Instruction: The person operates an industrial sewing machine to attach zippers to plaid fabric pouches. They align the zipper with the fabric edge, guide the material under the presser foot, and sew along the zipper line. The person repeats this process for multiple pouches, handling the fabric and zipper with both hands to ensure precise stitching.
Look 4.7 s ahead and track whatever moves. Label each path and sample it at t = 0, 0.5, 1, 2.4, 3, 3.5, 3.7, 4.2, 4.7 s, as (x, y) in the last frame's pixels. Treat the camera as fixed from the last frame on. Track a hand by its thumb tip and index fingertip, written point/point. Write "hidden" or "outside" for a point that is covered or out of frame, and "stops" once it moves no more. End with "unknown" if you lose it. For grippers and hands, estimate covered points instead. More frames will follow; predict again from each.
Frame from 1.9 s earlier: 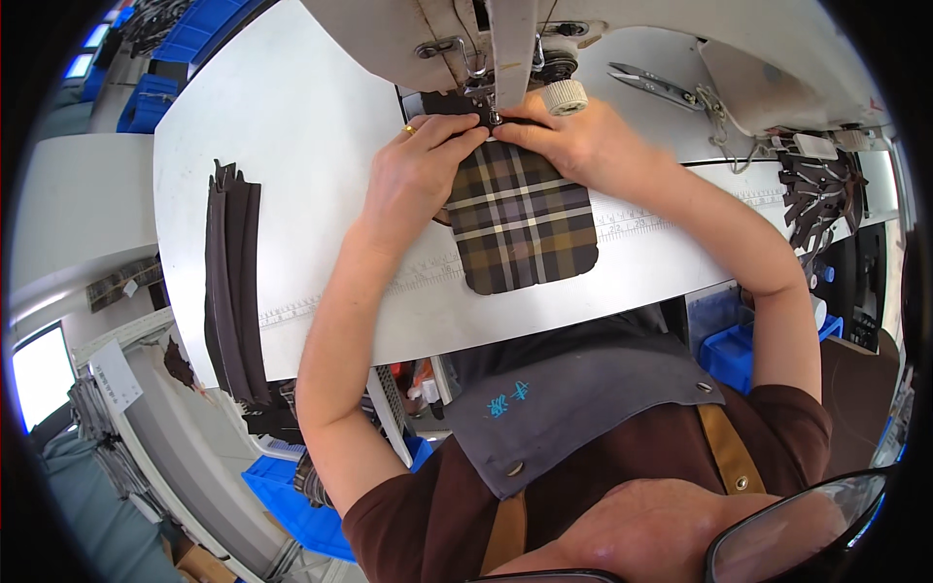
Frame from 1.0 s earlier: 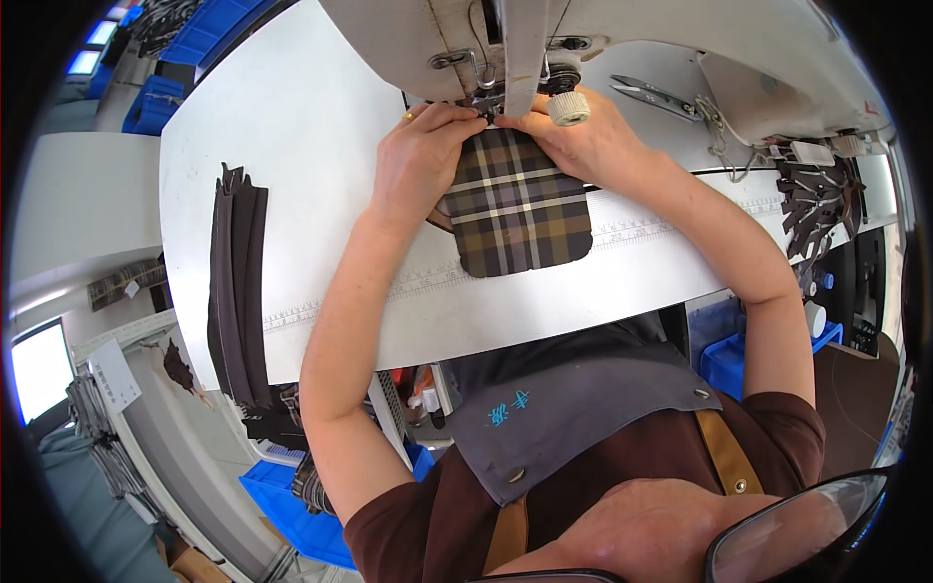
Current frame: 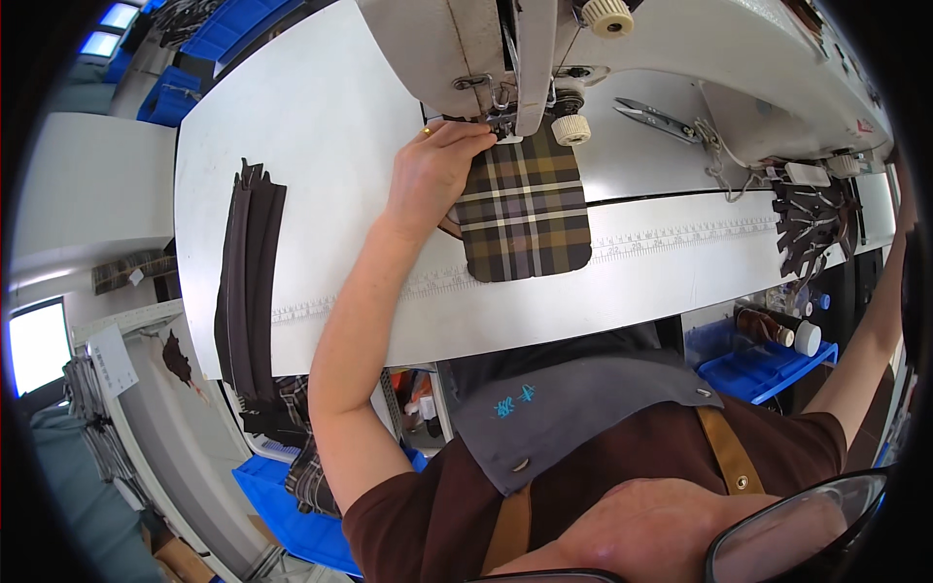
plaid fabric panel with zipper: (520, 195) (521, 194) (521, 198) (461, 265) (524, 252) stops
left hand: (469, 145)/(490, 136) (471, 141)/(490, 132) (471, 146)/(490, 139) (496, 464)/(518, 432) (538, 349)/(545, 292) (483, 188)/(513, 165) (490, 177)/(498, 150) (483, 139)/(477, 120) (494, 185)/(491, 150)

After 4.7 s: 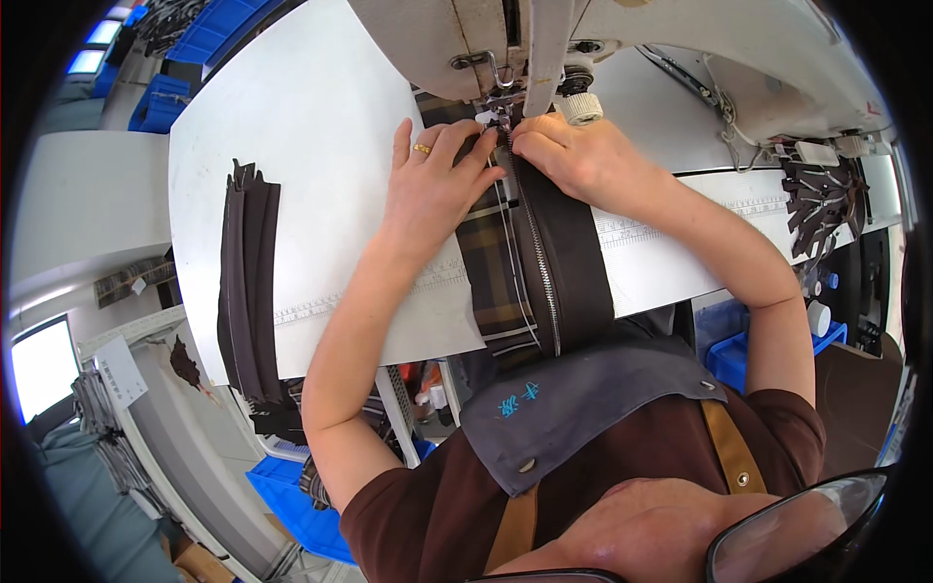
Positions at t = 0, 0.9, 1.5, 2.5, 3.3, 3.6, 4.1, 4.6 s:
plaid fabric panel with zipper: (531, 233) (540, 236) (539, 238) (524, 212) (529, 242) (541, 241) (545, 238) (543, 249)
dark brown fabric strip: hidden hidden hidden (237, 286) (450, 348) (472, 264) (491, 253) (482, 260)
left hand: (494, 172)/(488, 136) (504, 172)/(501, 141) (497, 170)/(498, 142) (229, 241)/(229, 245) (443, 362)/(447, 315) (459, 234)/(482, 187) (481, 173)/(501, 144) (479, 170)/(498, 140)
right hand: (536, 157)/(532, 149) (547, 152)/(545, 136) (529, 184)/(515, 150) (543, 172)/(523, 141) (529, 177)/(515, 151) (531, 180)/(520, 152) stops

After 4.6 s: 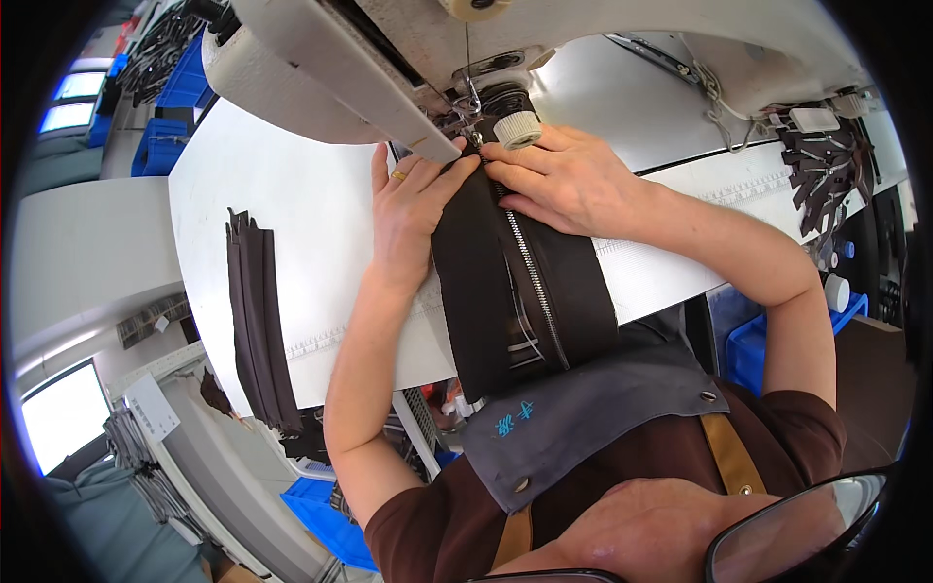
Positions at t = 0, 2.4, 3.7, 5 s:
dark brown fabric strip: (471, 280) (477, 273) (483, 268) (486, 264)
left hand: (457, 190)/(472, 157) (475, 205)/(479, 154) (450, 207)/(481, 163) (462, 198)/(480, 148)
right hand: (511, 202)/(501, 170) (809, 113)/(803, 69) (484, 132)/(487, 114) (540, 135)/(476, 125)

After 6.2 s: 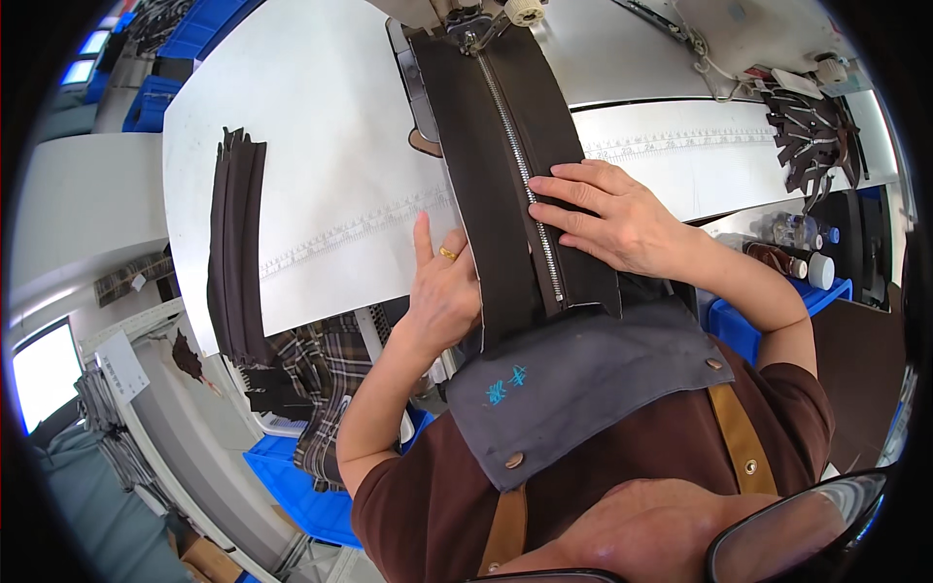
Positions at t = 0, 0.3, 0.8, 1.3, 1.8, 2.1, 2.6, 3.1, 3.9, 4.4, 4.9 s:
plaid fabric panel with zipper: (531, 175) (529, 178) (529, 183) (524, 171) (521, 164) (524, 164) (522, 158) (518, 154) (514, 161) (507, 131) (504, 134)
dark brown fabric strip: (485, 189) (483, 192) (480, 165) (480, 164) (487, 178) (490, 179) (487, 174) (489, 169) (445, 64) (436, 61) (427, 53)
left hand: (502, 277)/(513, 245) (501, 277)/(510, 249) (473, 228)/(496, 198) (472, 229)/(505, 208) (478, 73)/(499, 62) (481, 123)/(475, 93) (478, 123)/(472, 87) (487, 129)/(474, 81) (481, 115)/(479, 81) (463, 99)/(468, 75) (464, 83)/(462, 66)
right hand: (567, 235)/(544, 208) (561, 241)/(538, 214) (566, 264)/(538, 234) (564, 259)/(533, 225) (562, 265)/(532, 233) (563, 267)/(533, 235) (556, 241)/(530, 207) (568, 223)/(528, 197) (532, 131)/(500, 117) (520, 76)/(505, 67) (487, 66)/(477, 55)

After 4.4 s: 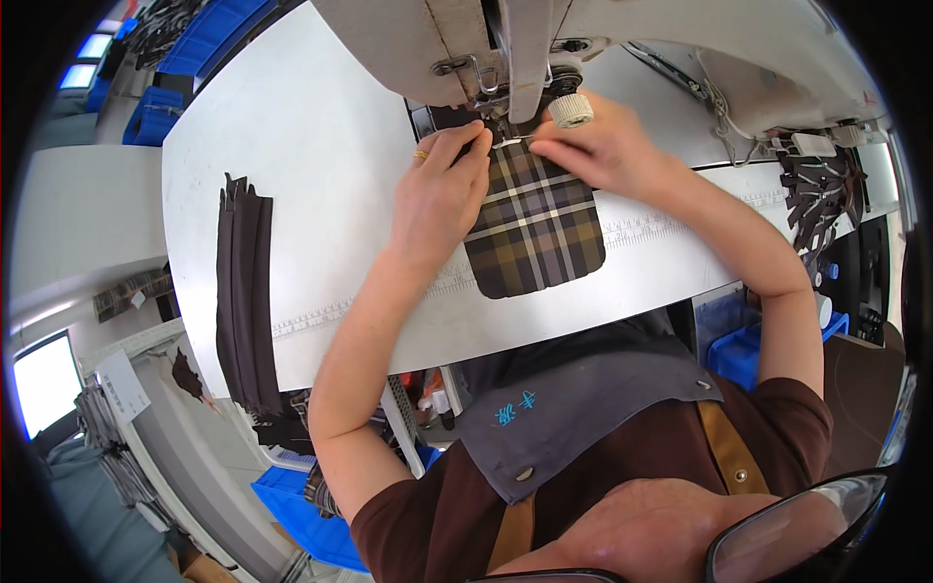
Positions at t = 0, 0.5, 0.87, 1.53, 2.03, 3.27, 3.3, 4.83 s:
plaid fabric panel with zipper: (528, 201) (524, 203) (514, 203) (468, 164) (492, 198) (510, 183) (510, 183) (405, 139)
dark brown fabric strip: (455, 120) (446, 110) (464, 140) hidden hidden hidden hidden (339, 159)
left hand: (483, 163)/(489, 137) (484, 145)/(483, 126) (480, 130)/(477, 114) (464, 125)/(471, 114) (476, 126)/(476, 115) (464, 135)/(485, 124) (464, 134)/(484, 122) (471, 163)/(469, 158)
right hand: (544, 141)/(528, 130) (511, 131)/(500, 116) (496, 123)/(504, 115) (494, 169)/(478, 158) (520, 217)/(502, 171) (549, 140)/(506, 125) (548, 139)/(505, 124) (666, 62)/(663, 47)

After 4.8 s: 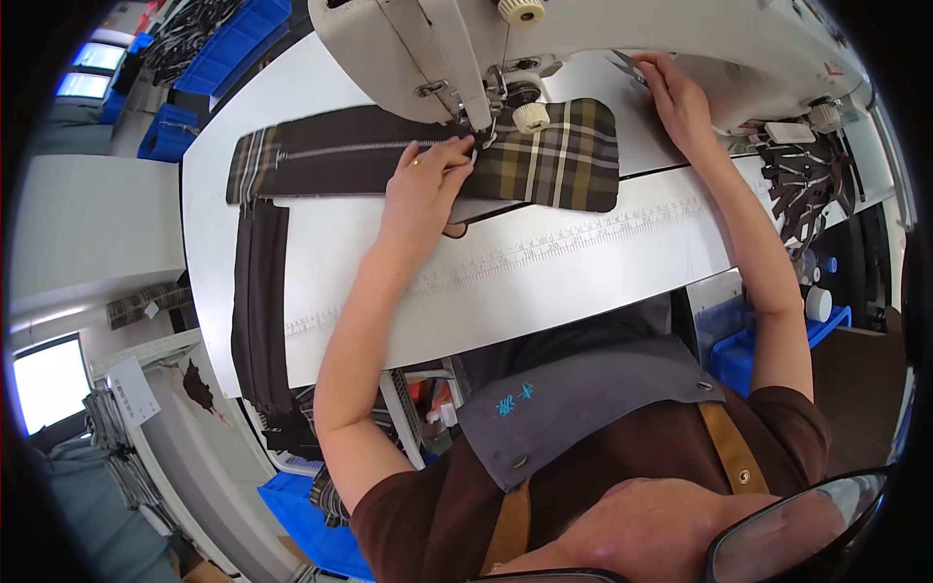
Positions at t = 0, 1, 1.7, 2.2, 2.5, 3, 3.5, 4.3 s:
plaid fabric panel with zipper: (408, 154) (420, 247) (422, 255) (415, 244) (306, 349) (352, 542) (352, 542) hidden
dark brown fabric strip: (350, 172) (406, 273) (398, 275) (413, 280) (271, 351) hidden hidden hidden
metal scissors: (640, 73) (552, 171) (531, 213) (629, 98) stops
plaid fabric panel with open slot: hidden hidden hidden hidden hidden hidden (327, 398) (361, 383)
left hand: (466, 174)/(464, 171) (383, 310)/(393, 287) (499, 345)/(496, 308) (347, 227)/(365, 224) (289, 355)/(291, 351) (318, 529)/(299, 539) (354, 400)/(355, 398) (72, 298)/(70, 317)
right hand: (642, 72)/(640, 58) (557, 184)/(553, 164) (534, 224)/(524, 203) (522, 337)/(475, 305) (593, 183)/(560, 155) (642, 88)/(628, 57) (653, 85)/(644, 58) (423, 312)/(386, 252)

